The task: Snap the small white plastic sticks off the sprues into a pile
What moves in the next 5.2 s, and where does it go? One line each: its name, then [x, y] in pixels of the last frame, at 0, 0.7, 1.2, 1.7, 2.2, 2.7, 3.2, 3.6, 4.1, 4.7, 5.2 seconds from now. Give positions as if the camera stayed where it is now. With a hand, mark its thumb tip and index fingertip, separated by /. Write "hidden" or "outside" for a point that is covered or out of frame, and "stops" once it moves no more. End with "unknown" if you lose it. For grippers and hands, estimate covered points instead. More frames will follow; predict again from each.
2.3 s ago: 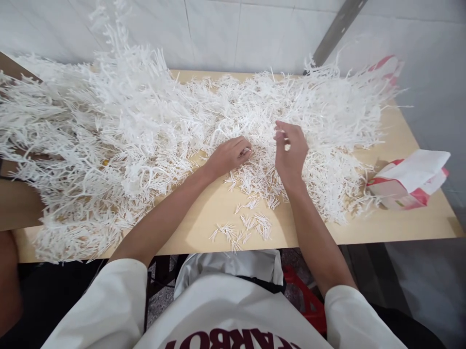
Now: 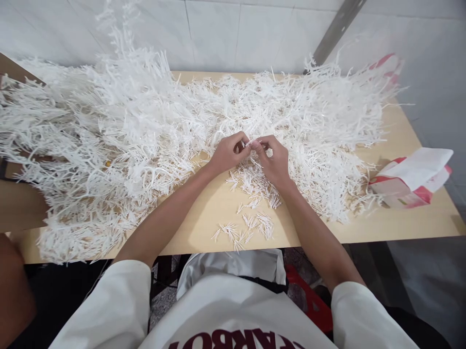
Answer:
white branched plastic sprue: [249, 143] [249, 145] [250, 142] [249, 142] [250, 141] [249, 143] [280, 147] [305, 145] [269, 148] [261, 150] [255, 151]
left hand: [255, 145]/[245, 147] [255, 148]/[247, 149] [252, 141]/[246, 142] [251, 147]/[251, 136] [248, 139]/[245, 143] [249, 140]/[244, 127] [253, 141]/[248, 130] [245, 138]/[242, 130] [334, 261]/[340, 266] [341, 271]/[338, 279] [347, 276]/[356, 294]
right hand: [255, 144]/[253, 144] [253, 145]/[251, 145] [263, 140]/[261, 132] [251, 145]/[250, 145] [269, 139]/[265, 130] [247, 150]/[247, 135] [268, 138]/[260, 133] [300, 132]/[290, 123] [262, 140]/[253, 137] [256, 145]/[247, 139] [249, 148]/[242, 142]

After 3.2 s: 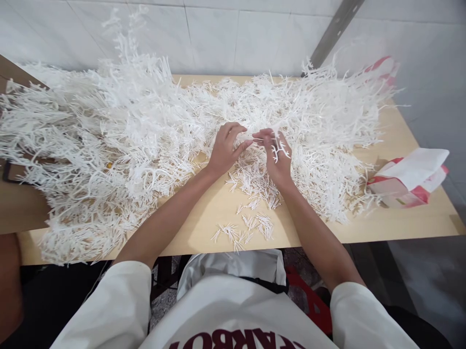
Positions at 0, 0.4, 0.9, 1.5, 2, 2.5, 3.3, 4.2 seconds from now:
white branched plastic sprue: [278, 148] [302, 146] [267, 149] [260, 151] [254, 152] [267, 152] [291, 152] hidden
left hand: [251, 143]/[246, 132] [244, 139]/[241, 131] [332, 260]/[338, 265] [340, 270]/[337, 279] [346, 275]/[355, 293] [289, 131]/[287, 141] [232, 139]/[234, 140] [251, 125]/[245, 133]
right hand: [266, 139]/[259, 134] [298, 134]/[288, 125] [261, 141]/[252, 138] [254, 147]/[245, 141] [248, 149]/[241, 144] [261, 140]/[255, 136] [285, 132]/[290, 130] [247, 156]/[235, 150]

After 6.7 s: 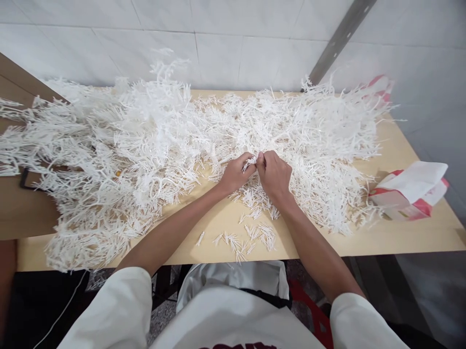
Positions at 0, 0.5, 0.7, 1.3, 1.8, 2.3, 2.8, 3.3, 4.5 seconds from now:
white plastic sprue with small sticks: [251, 162] [230, 158] [233, 153] [234, 151] [244, 158] [247, 157] [247, 158] [253, 161] [248, 159]
left hand: [253, 165]/[254, 165] [234, 139]/[233, 144] [237, 142]/[241, 148] [246, 150]/[241, 147] [258, 164]/[247, 158] [253, 160]/[245, 166] [252, 162]/[250, 161] [260, 163]/[256, 170] [258, 160]/[248, 161]
right hand: [260, 155]/[261, 165] [255, 165]/[256, 170] [272, 148]/[272, 148] [279, 146]/[272, 140] [252, 157]/[251, 157] [258, 151]/[256, 159] [255, 159]/[255, 161] [268, 153]/[266, 159] [255, 157]/[255, 157]

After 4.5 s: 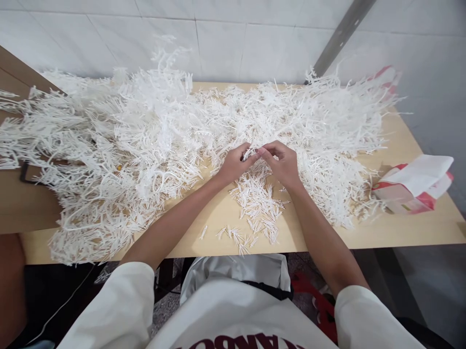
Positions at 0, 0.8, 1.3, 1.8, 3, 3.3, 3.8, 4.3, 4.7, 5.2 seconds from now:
left hand: [261, 153]/[251, 155] [263, 153]/[253, 159] [261, 153]/[258, 156] [256, 149]/[251, 157] [252, 156]/[249, 160] [253, 159]/[253, 160] [255, 153]/[250, 156] [255, 152]/[251, 158] [258, 149]/[252, 154] [256, 156]/[252, 162]
right hand: [259, 150]/[259, 151] [266, 143]/[261, 154] [269, 142]/[260, 151] [258, 148]/[257, 145] [260, 149]/[260, 153] [262, 152]/[265, 157] [266, 142]/[262, 140] [270, 140]/[263, 152] [268, 143]/[264, 137] [259, 159]/[257, 163]

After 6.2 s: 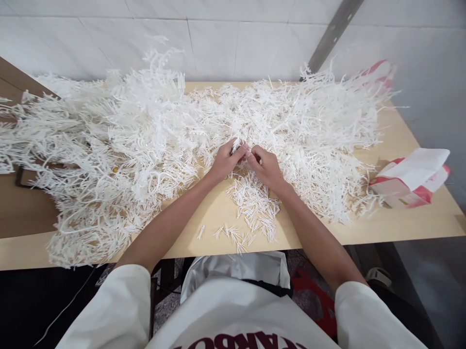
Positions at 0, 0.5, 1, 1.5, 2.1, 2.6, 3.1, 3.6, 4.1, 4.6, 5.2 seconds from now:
white plastic sprue with small sticks: [240, 145] [236, 143] [249, 148] [246, 147] [247, 152] [240, 142] [247, 151] [247, 147] [248, 153] [248, 154] [234, 141]
left hand: [249, 145]/[243, 153] [246, 140]/[243, 146] [254, 156]/[254, 140] [253, 149]/[247, 151] [252, 155]/[248, 155] [244, 142]/[242, 144] [250, 152]/[248, 154] [249, 151]/[248, 150] [248, 154]/[249, 151] [249, 154]/[245, 154] [240, 139]/[238, 143]
right hand: [247, 153]/[251, 163] [242, 161]/[249, 170] [249, 151]/[249, 144] [253, 149]/[251, 151] [254, 152]/[251, 156] [259, 151]/[252, 143] [252, 151]/[257, 162] [252, 152]/[251, 147] [254, 154]/[256, 158] [250, 154]/[256, 163] [256, 150]/[257, 160]

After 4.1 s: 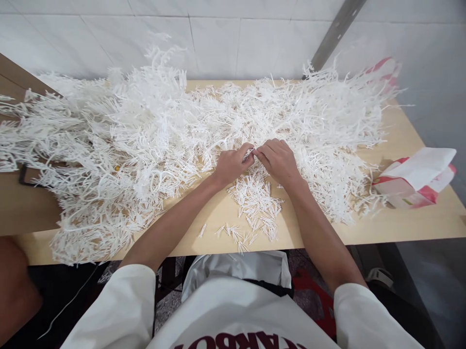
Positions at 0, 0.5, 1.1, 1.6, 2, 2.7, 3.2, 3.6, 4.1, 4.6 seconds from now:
white plastic sprue with small sticks: [250, 152] [250, 153] [236, 140] [248, 145] [249, 151] [238, 142] [243, 143] [251, 145] stops
left hand: [251, 153]/[251, 150] [251, 154]/[247, 153] [243, 138]/[240, 142] [252, 147]/[251, 149] [255, 150]/[251, 157] [240, 132]/[242, 136] [249, 139]/[249, 144] [257, 149]/[252, 148] [255, 150]/[251, 152] [252, 150]/[246, 155]
right hand: [256, 153]/[258, 158] [252, 153]/[258, 162] [258, 149]/[259, 159] [255, 149]/[253, 153] [253, 158]/[258, 167] [246, 157]/[249, 164] [251, 148]/[249, 149] [258, 144]/[258, 151] [260, 143]/[260, 155] [256, 145]/[256, 156]

